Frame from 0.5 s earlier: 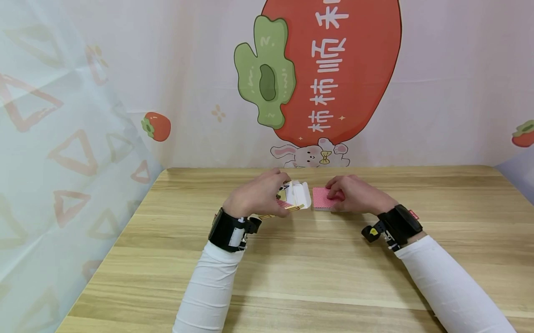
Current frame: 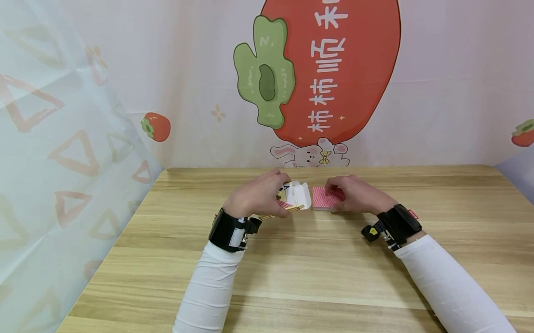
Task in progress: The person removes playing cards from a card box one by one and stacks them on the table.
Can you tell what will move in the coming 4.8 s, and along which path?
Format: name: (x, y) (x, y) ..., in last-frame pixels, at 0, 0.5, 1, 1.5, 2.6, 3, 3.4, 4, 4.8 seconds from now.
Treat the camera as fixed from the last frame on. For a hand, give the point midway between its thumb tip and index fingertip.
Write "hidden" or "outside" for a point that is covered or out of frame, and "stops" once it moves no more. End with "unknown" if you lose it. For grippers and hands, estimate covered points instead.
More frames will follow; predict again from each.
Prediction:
playing card box with white flap: (288, 198) (289, 198) (290, 198) (290, 199) (290, 199) (290, 200) (290, 194) (289, 178) hidden
left hand: (285, 202) (286, 202) (286, 202) (287, 203) (287, 203) (287, 203) (287, 198) (288, 178) unknown

